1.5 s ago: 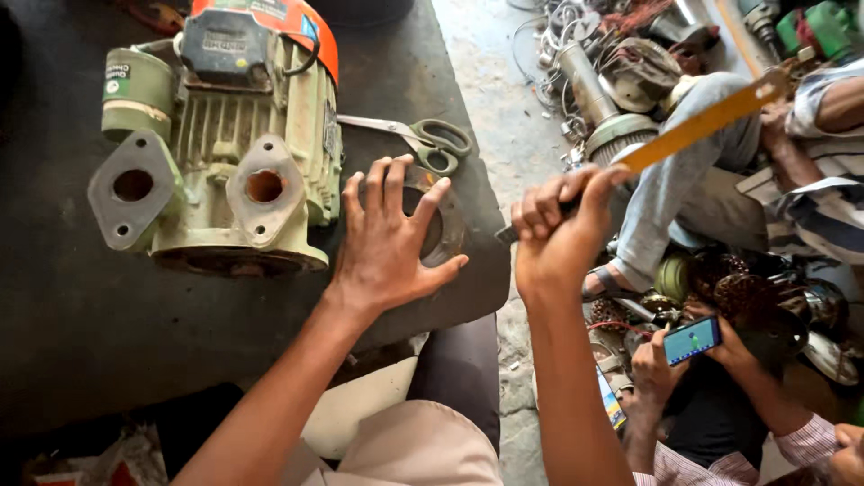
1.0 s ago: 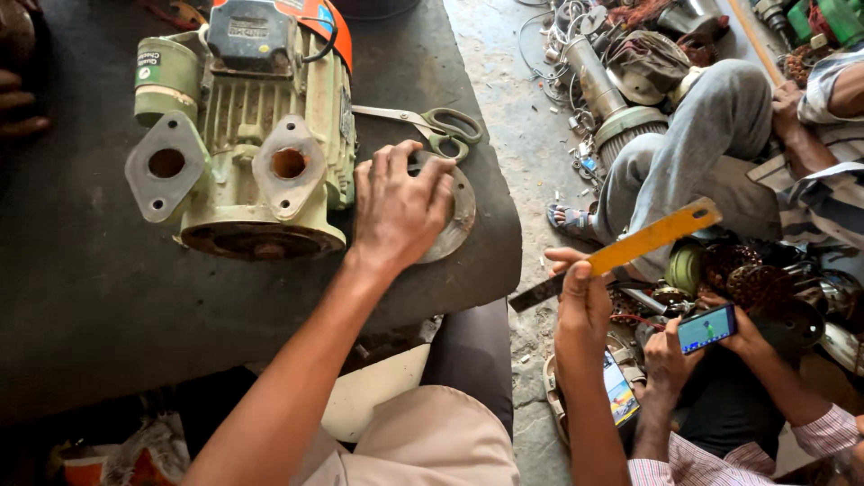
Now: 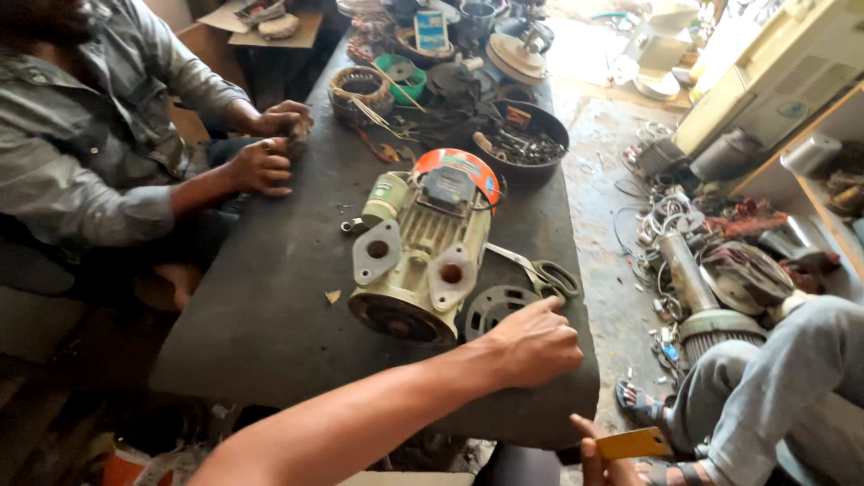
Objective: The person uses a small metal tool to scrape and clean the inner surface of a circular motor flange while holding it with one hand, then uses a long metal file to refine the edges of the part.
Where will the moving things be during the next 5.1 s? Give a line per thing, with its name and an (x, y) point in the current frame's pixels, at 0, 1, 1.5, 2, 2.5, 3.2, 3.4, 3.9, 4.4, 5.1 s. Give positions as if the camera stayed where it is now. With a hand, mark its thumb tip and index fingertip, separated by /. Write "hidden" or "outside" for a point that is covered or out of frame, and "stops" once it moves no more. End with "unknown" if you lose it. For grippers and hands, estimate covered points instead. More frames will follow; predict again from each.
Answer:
round grey metal flange plate: (502, 317) (500, 339) (500, 335) stops
yellow hacksaw blade: (616, 447) (575, 440) (594, 455) (578, 446) (571, 443) (554, 459) (558, 420) (557, 435) (552, 449) (555, 432)
left hand: (551, 369)/(546, 366) (538, 320)/(520, 293) (534, 314)/(516, 292) (532, 312)/(512, 286) (529, 310)/(522, 287) (531, 310)/(526, 291) stops
right hand: (587, 440)/(585, 419) (572, 441)/(588, 398) (540, 395)/(546, 366) (539, 368)/(546, 348) (539, 384)/(542, 359) (529, 386)/(527, 361) (534, 367)/(532, 346) (531, 372)/(531, 352) (529, 383)/(528, 360) (529, 364)/(530, 342)

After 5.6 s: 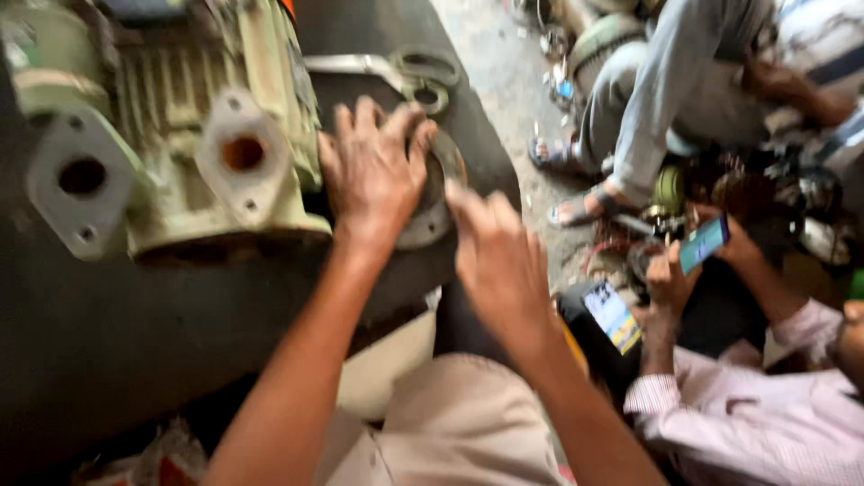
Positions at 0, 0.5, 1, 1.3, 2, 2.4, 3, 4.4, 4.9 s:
yellow hacksaw blade: (517, 270) (502, 233) (516, 258) (551, 222) (593, 201) (552, 242) (524, 255) (516, 257) (530, 233)
left hand: (429, 128)/(415, 112) (426, 131)/(414, 116) (428, 137)/(415, 123) (422, 145)/(412, 121) (462, 202)/(410, 129) (455, 237)/(425, 138) (452, 225)/(430, 143) stops
right hand: (455, 210)/(445, 187) (453, 177)/(452, 167) (460, 202)/(451, 183) (493, 142)/(490, 119) (570, 185)/(570, 166) (495, 203)/(487, 165) (480, 214)/(464, 173) (478, 214)/(468, 176) (492, 196)/(497, 184)

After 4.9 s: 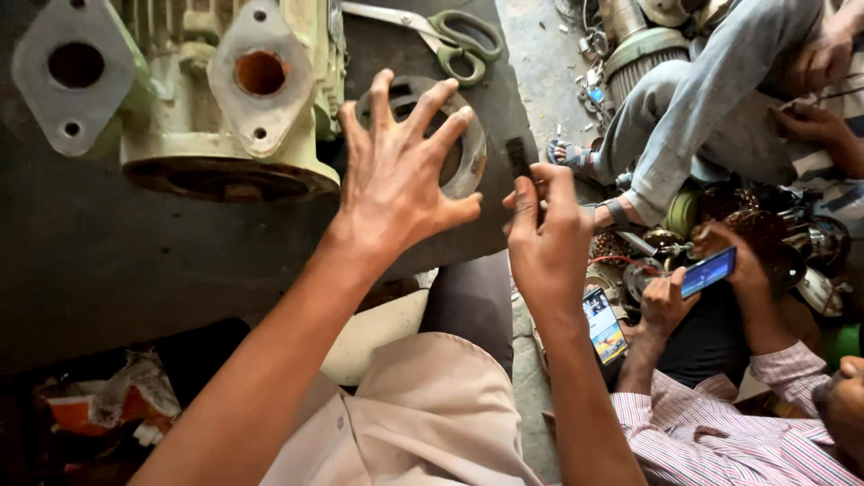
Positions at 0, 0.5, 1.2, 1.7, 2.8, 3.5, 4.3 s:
yellow hacksaw blade: (549, 229) (530, 237) (520, 231) (530, 247) (523, 248) (530, 257) (526, 227)
left hand: (471, 207)/(464, 111) (473, 205)/(471, 102) (476, 194)/(470, 103) (473, 206)/(475, 101) (469, 204)/(470, 97) stops
right hand: (518, 184)/(525, 173) (489, 172)/(489, 133) (491, 179)/(488, 142) (500, 188)/(498, 148) (491, 177)/(490, 137) (493, 177)/(495, 137) (489, 154)/(490, 120)

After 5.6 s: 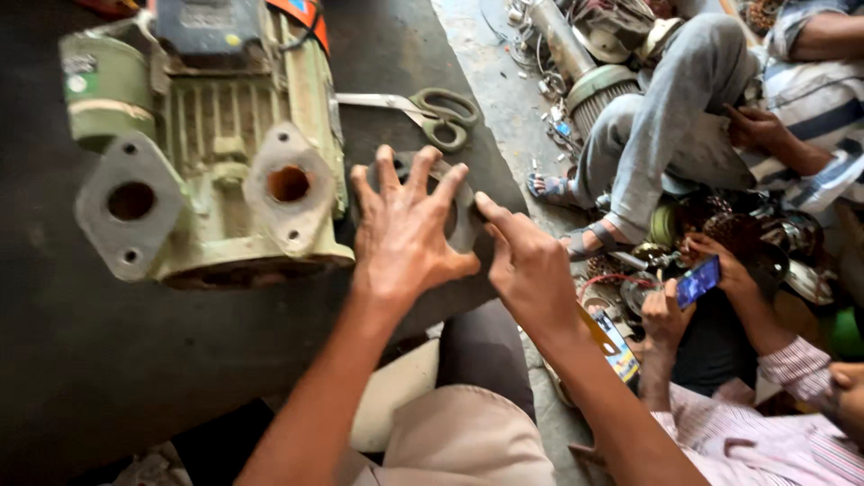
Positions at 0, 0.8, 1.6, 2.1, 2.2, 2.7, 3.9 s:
yellow hacksaw blade: (547, 285) (548, 312) (544, 301) (534, 272) (538, 294) (534, 272) (536, 307)
right hand: (496, 232)/(483, 195) (496, 254)/(486, 214) (494, 227)/(488, 194) (492, 217)/(485, 184) (494, 233)/(489, 199) (493, 215)/(486, 184) (493, 239)/(488, 204)

